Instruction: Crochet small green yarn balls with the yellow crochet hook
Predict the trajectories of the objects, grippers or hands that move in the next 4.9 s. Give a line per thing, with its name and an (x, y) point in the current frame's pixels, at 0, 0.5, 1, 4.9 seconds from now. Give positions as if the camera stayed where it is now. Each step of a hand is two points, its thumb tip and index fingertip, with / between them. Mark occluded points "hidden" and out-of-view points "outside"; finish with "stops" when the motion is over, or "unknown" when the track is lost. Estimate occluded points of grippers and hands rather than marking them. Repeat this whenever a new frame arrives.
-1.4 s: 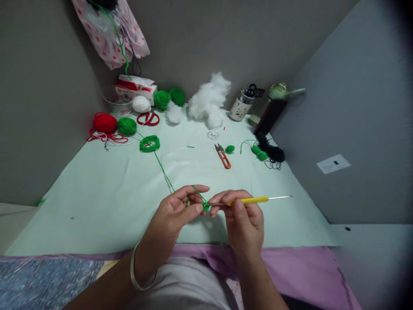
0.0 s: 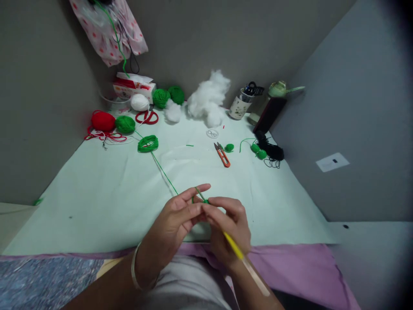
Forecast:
yellow crochet hook: (234, 246) (247, 214) (243, 201) (260, 188)
small green crochet piece with working yarn: (206, 202) (205, 204) (204, 202) (227, 203)
left hand: (206, 200)/(207, 185) (207, 203)/(205, 184) (205, 198)/(208, 184) (167, 155)/(190, 204)
right hand: (211, 214)/(204, 208) (217, 206)/(208, 202) (227, 196)/(219, 198) (246, 187)/(235, 193)

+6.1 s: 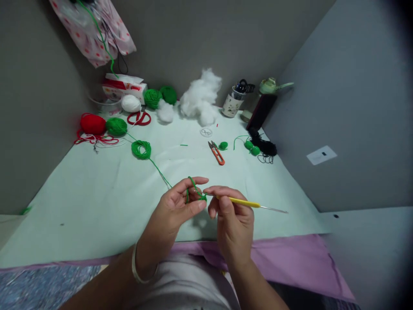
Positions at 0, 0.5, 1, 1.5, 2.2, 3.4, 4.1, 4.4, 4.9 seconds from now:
yellow crochet hook: (243, 202) (242, 209) (242, 194) (258, 212) (248, 249) (241, 209) (240, 200) (241, 200) (253, 222)
left hand: (207, 200)/(206, 182) (209, 199)/(199, 170) (203, 193)/(197, 172) (200, 191)/(201, 177) (202, 200)/(200, 179) (205, 200)/(200, 178) (201, 202)/(206, 188) (201, 199)/(203, 196) (198, 194)/(198, 197)
right hand: (221, 194)/(214, 194) (211, 200)/(209, 199) (225, 189)/(218, 191) (229, 203)/(220, 204) (215, 219)/(202, 213) (213, 201)/(206, 197) (221, 198)/(213, 200) (222, 196)/(213, 197) (227, 205)/(219, 202)

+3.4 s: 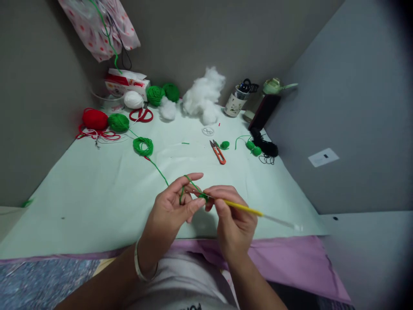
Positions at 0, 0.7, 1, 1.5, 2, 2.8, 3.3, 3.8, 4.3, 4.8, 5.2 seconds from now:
yellow crochet hook: (243, 208) (241, 199) (243, 199) (254, 221) (255, 223) (252, 223) (251, 221) (246, 220) (240, 208) (254, 206) (250, 210)
small green crochet piece with working yarn: (204, 197) (200, 201) (199, 199) (198, 197) (196, 198) (196, 200) (196, 199) (200, 203) (200, 201) (196, 195) (197, 198)
left hand: (206, 198)/(202, 177) (202, 200)/(208, 187) (202, 197)/(204, 194) (199, 192)/(199, 195) (199, 191)/(198, 195) (201, 191)/(199, 196) (199, 189)/(198, 195) (204, 195)/(201, 196) (205, 200)/(206, 191) (200, 192)/(199, 192) (200, 190)/(199, 195)
right hand: (215, 200)/(208, 195) (223, 196)/(215, 198) (223, 195)/(215, 195) (228, 204)/(220, 200) (226, 207)/(216, 206) (222, 208)/(213, 206) (221, 207)/(213, 205) (216, 207)/(208, 203) (214, 198)/(207, 198) (228, 195)/(221, 194) (223, 200)/(215, 198)

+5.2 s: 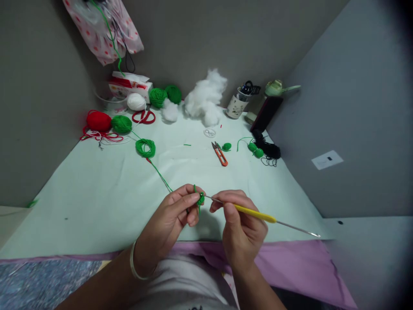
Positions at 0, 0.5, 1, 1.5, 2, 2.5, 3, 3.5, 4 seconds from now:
yellow crochet hook: (255, 214) (255, 213) (252, 213) (237, 222) (243, 202) (250, 226) (230, 252) (240, 231) (223, 257)
left hand: (204, 193)/(202, 197) (204, 191)/(199, 197) (204, 191)/(200, 199) (210, 205)/(207, 188) (202, 197)/(203, 188) (199, 200)/(200, 188) (191, 198)/(198, 186) (199, 195)/(197, 178) (205, 199)/(205, 181)
right hand: (227, 203)/(219, 200) (226, 201)/(219, 201) (224, 202)/(217, 201) (209, 208)/(205, 202) (224, 197)/(215, 200) (219, 211)/(209, 211) (204, 216)/(194, 209) (207, 211)/(198, 207) (197, 217)/(197, 209)

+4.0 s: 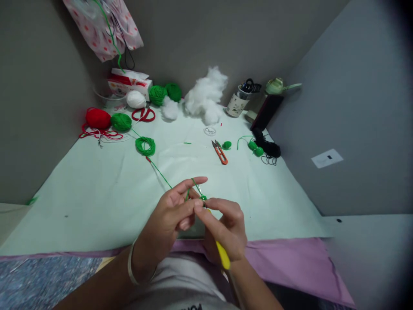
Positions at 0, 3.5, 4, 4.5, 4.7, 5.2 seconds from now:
yellow crochet hook: (223, 253) (244, 193) (258, 188) (248, 197) (247, 210) (245, 206)
small green crochet piece with working yarn: (203, 200) (219, 200) (226, 200) (211, 200) (205, 201) (206, 197)
right hand: (197, 214)/(197, 206) (228, 185)/(219, 189) (241, 186)/(230, 191) (227, 189)/(217, 194) (219, 198)/(212, 198) (218, 195)/(212, 195)

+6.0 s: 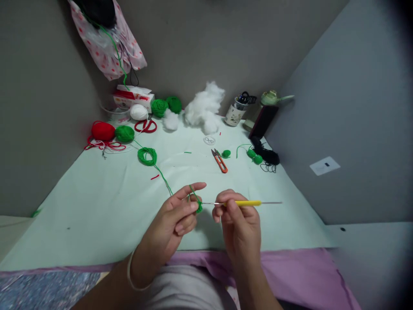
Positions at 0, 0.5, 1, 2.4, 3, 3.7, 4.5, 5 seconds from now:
yellow crochet hook: (245, 203) (247, 208) (239, 214) (257, 232) (253, 259) (245, 244) (238, 226) (245, 211)
small green crochet piece with working yarn: (199, 208) (202, 210) (205, 209) (203, 208) (201, 209) (197, 208) (203, 216) (197, 206)
left hand: (203, 203)/(205, 187) (205, 205)/(205, 187) (208, 210)/(202, 186) (204, 207)/(202, 191) (204, 208)/(200, 190) (203, 205)/(204, 190) (210, 220)/(211, 197) (203, 205)/(206, 192)
right hand: (227, 199)/(219, 203) (225, 203)/(218, 206) (217, 205)/(210, 205) (226, 218)/(216, 219) (217, 228)/(205, 226) (215, 222)/(206, 215) (212, 214)/(207, 213) (222, 206)/(215, 205)

